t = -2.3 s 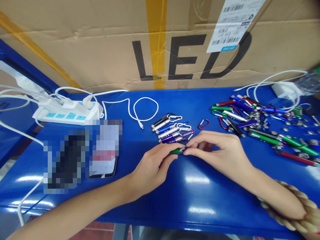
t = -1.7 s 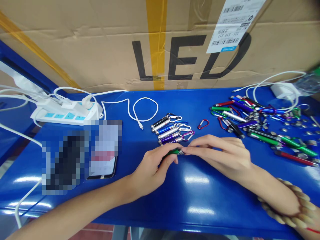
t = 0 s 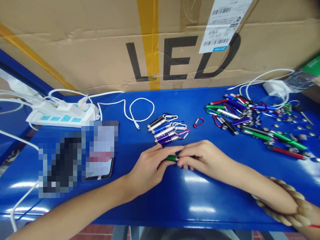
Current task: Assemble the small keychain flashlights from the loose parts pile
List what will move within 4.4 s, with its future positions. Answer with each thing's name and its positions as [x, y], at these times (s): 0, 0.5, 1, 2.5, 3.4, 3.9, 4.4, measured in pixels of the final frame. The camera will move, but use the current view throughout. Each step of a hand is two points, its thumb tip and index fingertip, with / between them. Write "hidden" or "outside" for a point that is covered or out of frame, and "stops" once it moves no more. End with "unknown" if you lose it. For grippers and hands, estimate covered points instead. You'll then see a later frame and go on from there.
green flashlight barrel: [170, 158] [173, 157] [169, 156] [172, 152] [174, 157] [170, 151] [170, 156]
small silver end cap: [178, 159] [179, 156] [175, 155] [180, 151] [180, 155] [179, 149] [180, 154]
left hand: [171, 158]/[184, 149] [175, 159]/[186, 151] [171, 152]/[177, 159] [172, 155]/[179, 151] [173, 157]/[185, 150] [171, 154]/[179, 149] [173, 157]/[179, 156]
right hand: [177, 161]/[179, 170] [177, 155]/[182, 163] [179, 154]/[179, 150] [180, 152]/[181, 153] [177, 157]/[183, 160] [183, 151]/[180, 148] [188, 152]/[183, 156]

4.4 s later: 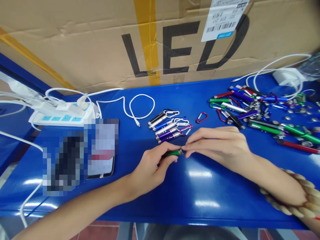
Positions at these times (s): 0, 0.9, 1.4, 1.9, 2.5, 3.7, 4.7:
small silver end cap: [182, 151] [181, 154] [180, 151] [179, 145] [181, 150] stops
left hand: [175, 154]/[182, 153] [175, 155]/[179, 161] [175, 154]/[184, 148] [172, 149]/[180, 143] [174, 154]/[181, 153] stops
right hand: [191, 149]/[186, 154] [179, 154]/[183, 155] [177, 150]/[188, 156] [181, 149]/[180, 141] [184, 148]/[182, 153] [179, 151]/[184, 152] [187, 150]/[180, 149]

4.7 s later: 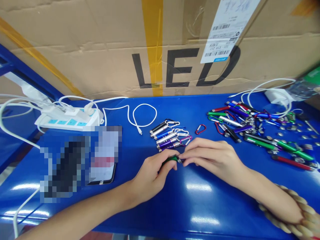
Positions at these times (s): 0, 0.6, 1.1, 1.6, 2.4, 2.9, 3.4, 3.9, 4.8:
green flashlight barrel: [173, 159] [173, 162] [175, 167] [172, 164] [173, 163] [172, 163] [172, 163] [173, 167] [173, 166]
small silver end cap: [180, 160] [184, 161] [184, 166] [182, 162] [180, 162] [181, 163] [181, 162] [182, 165] [180, 165]
left hand: [174, 159]/[181, 161] [177, 164]/[182, 159] [178, 169]/[183, 170] [176, 165]/[185, 157] [177, 163]/[184, 162] [178, 165]/[183, 170] [176, 165]/[178, 167] [176, 168]/[179, 171] [173, 164]/[177, 170]
right hand: [187, 160]/[181, 159] [184, 161]/[183, 162] [181, 169]/[187, 170] [179, 163]/[184, 165] [185, 166]/[181, 161] [191, 161]/[185, 167] [192, 159]/[183, 162] [183, 165]/[182, 169] [177, 166]/[182, 167]

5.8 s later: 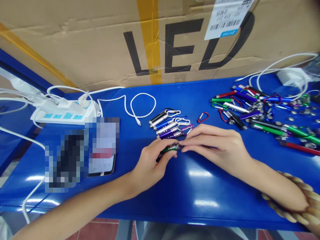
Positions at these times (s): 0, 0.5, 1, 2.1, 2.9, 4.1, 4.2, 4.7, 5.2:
green flashlight barrel: [170, 148] [173, 155] [174, 157] [172, 150] [171, 147] [107, 143] [145, 142] [169, 156] [170, 159]
small silver end cap: [179, 146] [183, 154] [180, 156] [180, 147] [182, 142] [179, 142] [181, 140] [179, 139] [179, 155]
left hand: [174, 149]/[181, 145] [177, 156]/[178, 159] [175, 155]/[178, 160] [176, 151]/[183, 147] [175, 148]/[182, 145] [109, 141]/[118, 138] [143, 144]/[154, 146] [180, 161]/[176, 154] [176, 163]/[178, 160]
right hand: [187, 146]/[182, 146] [186, 152]/[185, 156] [178, 154]/[184, 157] [182, 145]/[185, 146] [187, 143]/[184, 142] [184, 142]/[182, 143] [185, 140]/[184, 141] [181, 138]/[182, 140] [180, 150]/[178, 157]

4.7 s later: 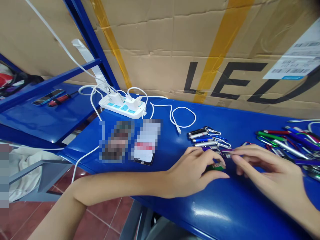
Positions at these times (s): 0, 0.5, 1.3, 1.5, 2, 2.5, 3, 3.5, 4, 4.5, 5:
green flashlight barrel: [216, 168] [213, 171] [216, 173] [215, 174] [213, 172] [228, 169] [215, 164] [214, 165] [215, 167] [214, 168] [213, 169]
small silver end cap: [228, 155] [229, 170] [225, 177] [225, 178] [220, 175] [235, 170] [224, 167] [224, 167] [226, 169] [226, 168] [225, 172]
left hand: [229, 176]/[225, 168] [222, 177]/[222, 175] [217, 176]/[222, 175] [216, 177]/[220, 177] [214, 175]/[215, 175] [226, 171]/[232, 167] [218, 167]/[226, 165] [215, 166]/[225, 167] [217, 168]/[225, 174] [218, 170]/[217, 174] [219, 173]/[217, 175]
right hand: [232, 156]/[231, 158] [231, 166]/[229, 171] [222, 177]/[227, 179] [220, 177]/[225, 181] [218, 176]/[221, 178] [226, 171]/[235, 178] [221, 168]/[229, 171] [240, 170]/[229, 171] [242, 170]/[230, 173] [238, 170]/[228, 173] [228, 172]/[226, 177]

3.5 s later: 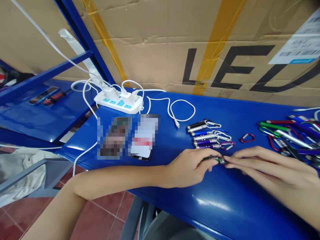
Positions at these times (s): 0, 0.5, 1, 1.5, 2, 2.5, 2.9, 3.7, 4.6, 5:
small silver end cap: [223, 160] [224, 163] [224, 161] [224, 165] [223, 165] [223, 161] [224, 157] [233, 157] hidden hidden
left hand: [214, 160]/[224, 160] [215, 161]/[223, 167] [217, 164]/[216, 167] [217, 166]/[216, 168] [219, 165]/[221, 167] [219, 161]/[229, 159] [218, 158]/[225, 158] [221, 159]/[225, 165] [222, 159]/[227, 162] [221, 160]/[226, 161]
right hand: [240, 163]/[227, 165] [242, 163]/[229, 167] [237, 163]/[226, 167] [227, 165]/[225, 170] [220, 164]/[232, 173] [222, 162]/[230, 167] [236, 161]/[226, 159] [246, 155]/[235, 155] outside outside

